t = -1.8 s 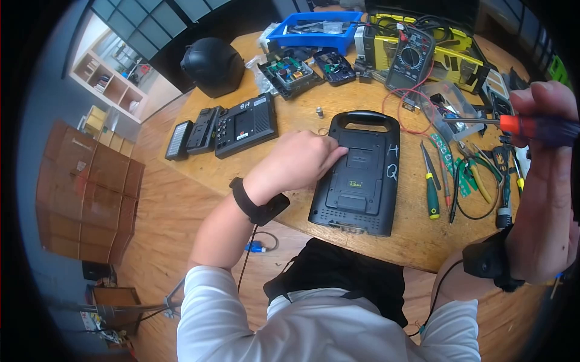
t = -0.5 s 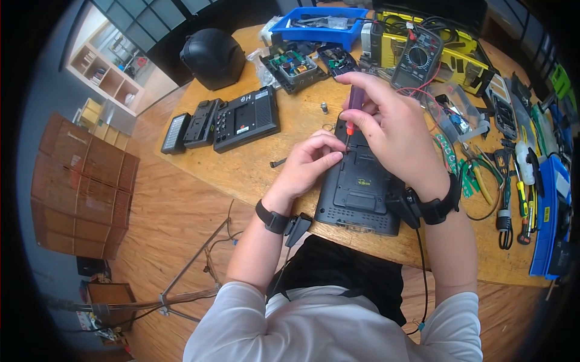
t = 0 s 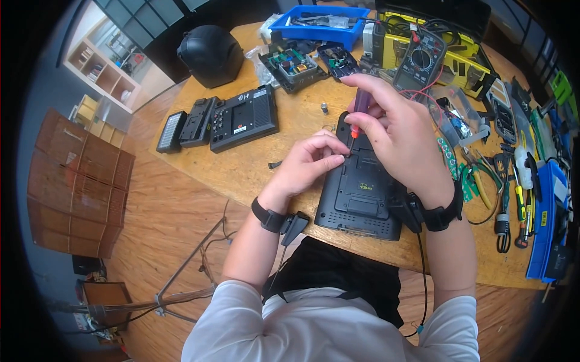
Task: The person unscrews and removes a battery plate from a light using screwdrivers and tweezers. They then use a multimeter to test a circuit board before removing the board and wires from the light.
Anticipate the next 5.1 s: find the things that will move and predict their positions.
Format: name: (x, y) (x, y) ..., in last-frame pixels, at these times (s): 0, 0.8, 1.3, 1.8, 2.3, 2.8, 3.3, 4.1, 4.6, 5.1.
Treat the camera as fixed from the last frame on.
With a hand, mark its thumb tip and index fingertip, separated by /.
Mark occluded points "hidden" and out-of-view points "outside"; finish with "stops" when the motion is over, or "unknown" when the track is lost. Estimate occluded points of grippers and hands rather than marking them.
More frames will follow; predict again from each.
purple and orange handled screwdriver: (356, 125) (347, 127) (351, 127) (358, 128) (396, 104) (482, 91) (484, 92) (489, 92) (484, 98) hidden
left hand: (343, 160)/(347, 153) (341, 162)/(348, 155) (345, 161)/(346, 153) (349, 158)/(344, 148) (349, 156)/(343, 148) (352, 153)/(338, 152) (339, 159)/(346, 151) (351, 155)/(338, 152) (352, 147)/(340, 145) (332, 158)/(342, 153)
right hand: (356, 117)/(350, 83) (355, 118)/(337, 91) (354, 117)/(352, 94) (366, 107)/(355, 87) (413, 82)/(398, 65) (525, 80)/(513, 56) (529, 83)/(519, 61) (535, 86)/(524, 63) (527, 86)/(515, 65) unknown

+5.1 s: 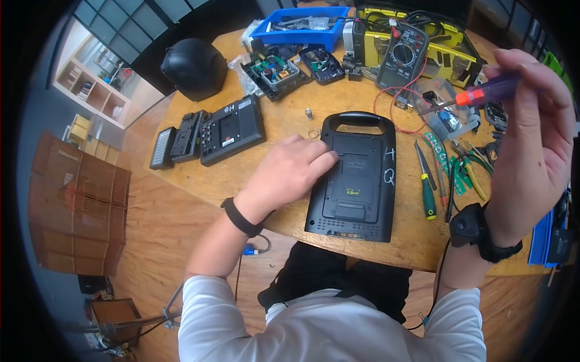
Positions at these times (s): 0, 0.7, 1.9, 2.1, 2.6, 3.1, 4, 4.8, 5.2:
left hand: (317, 166)/(326, 160) (327, 166)/(326, 163) (320, 170)/(330, 164) (321, 168)/(328, 161) (335, 161)/(319, 164) (300, 107)/(297, 107) (300, 115)/(295, 111) (357, 168)/(368, 128) (364, 164)/(375, 149)

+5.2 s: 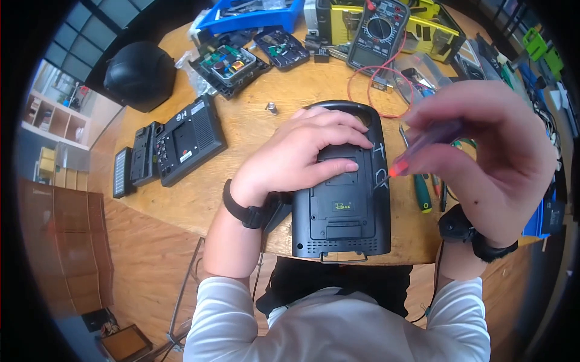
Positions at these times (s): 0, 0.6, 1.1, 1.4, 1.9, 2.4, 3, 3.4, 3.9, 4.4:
purple and orange handled screwdriver: (406, 161) (406, 215) (399, 214) (391, 217) (366, 218) (363, 210) (360, 197) (363, 202) (361, 190) (365, 208)
tiny black screw: hidden hidden (363, 224) (363, 224) (360, 217) (354, 206) (354, 198) stops
left hand: (350, 169)/(362, 148) (351, 163)/(366, 151) (349, 161)/(366, 151) (349, 161)/(364, 150) (348, 157)/(362, 146) (337, 144)/(348, 131) (336, 139)/(344, 125) stops
right hand: (434, 142)/(437, 95) (445, 200)/(452, 175) (429, 197)/(434, 174) (407, 206)/(407, 189) (370, 212)/(358, 182) (385, 215)/(400, 190) (371, 195)/(386, 169) (384, 201)/(382, 190) (366, 184)/(388, 173) (385, 207)/(393, 217)

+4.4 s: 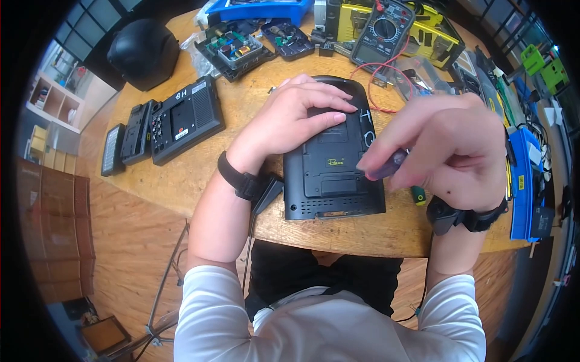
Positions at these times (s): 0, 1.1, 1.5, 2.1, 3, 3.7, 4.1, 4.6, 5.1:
purple and orange handled screwdriver: (379, 170) (375, 151) (372, 156) (377, 152) (368, 149) (375, 149) (375, 146) (376, 148) (373, 142)
right hand: (397, 171)/(406, 178) (390, 135)/(379, 119) (381, 156)/(383, 131) (385, 159)/(379, 125) (369, 132)/(366, 102) (376, 148)/(379, 112) (373, 134)/(360, 95) (376, 140)/(366, 102) (390, 107)/(361, 63)

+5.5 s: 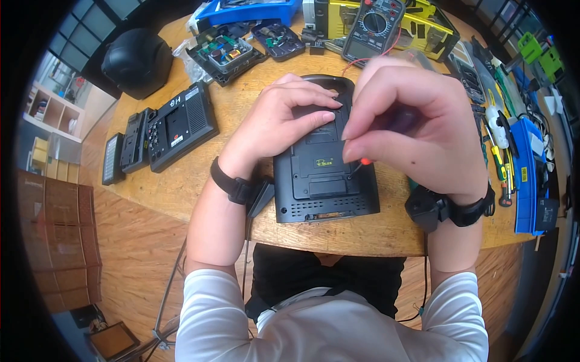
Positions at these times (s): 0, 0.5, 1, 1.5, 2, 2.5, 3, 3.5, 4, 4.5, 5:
purple and orange handled screwdriver: (372, 153) (363, 146) (351, 141) (356, 143) (363, 138) (364, 141) (378, 128) (359, 152) (348, 167) (381, 105) (409, 88)
tiny black screw: (349, 176) (346, 178) (348, 178) (348, 178) (350, 178) (350, 178) (351, 177) (350, 149) (348, 125) (346, 106) (263, 55)
left hand: (328, 119)/(335, 106) (328, 120)/(334, 106) (326, 120)/(334, 109) (329, 120)/(335, 108) (329, 119)/(335, 104) (329, 120)/(335, 106) (329, 117)/(335, 104) (326, 119)/(334, 105) (325, 120)/(334, 105) (332, 128)/(337, 108) (262, 68)/(261, 69)
right hand: (360, 120)/(342, 120) (338, 133)/(333, 104) (345, 152)/(323, 114) (355, 148)/(331, 104) (359, 140)/(342, 109) (353, 154)/(342, 106) (395, 102)/(372, 47) (355, 168)/(337, 153) (356, 165)/(340, 146) (356, 108)/(356, 73) (364, 84)/(371, 46)

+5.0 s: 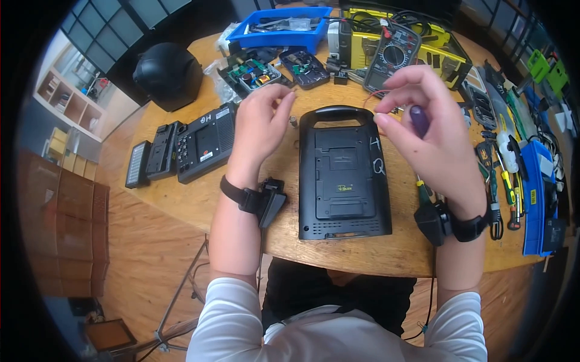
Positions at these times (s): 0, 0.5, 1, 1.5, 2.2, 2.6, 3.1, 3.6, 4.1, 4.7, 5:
purple and orange handled screwdriver: (420, 125) (427, 128) (422, 130) (420, 131) (421, 134) (419, 135) (416, 138) stops
left hand: (292, 98)/(291, 98) (285, 115)/(277, 119) (288, 116)/(280, 120) (281, 99)/(273, 107) (284, 118)/(283, 106) (284, 123)/(286, 110) (284, 121)/(287, 113) (279, 113)/(282, 108) stops
right hand: (382, 121)/(389, 87) (388, 121)/(392, 87) (384, 125)/(389, 87) (383, 132)/(385, 105) (388, 137)/(388, 119) (385, 139)/(386, 121) (381, 141)/(384, 125) (379, 141)/(384, 126) stops

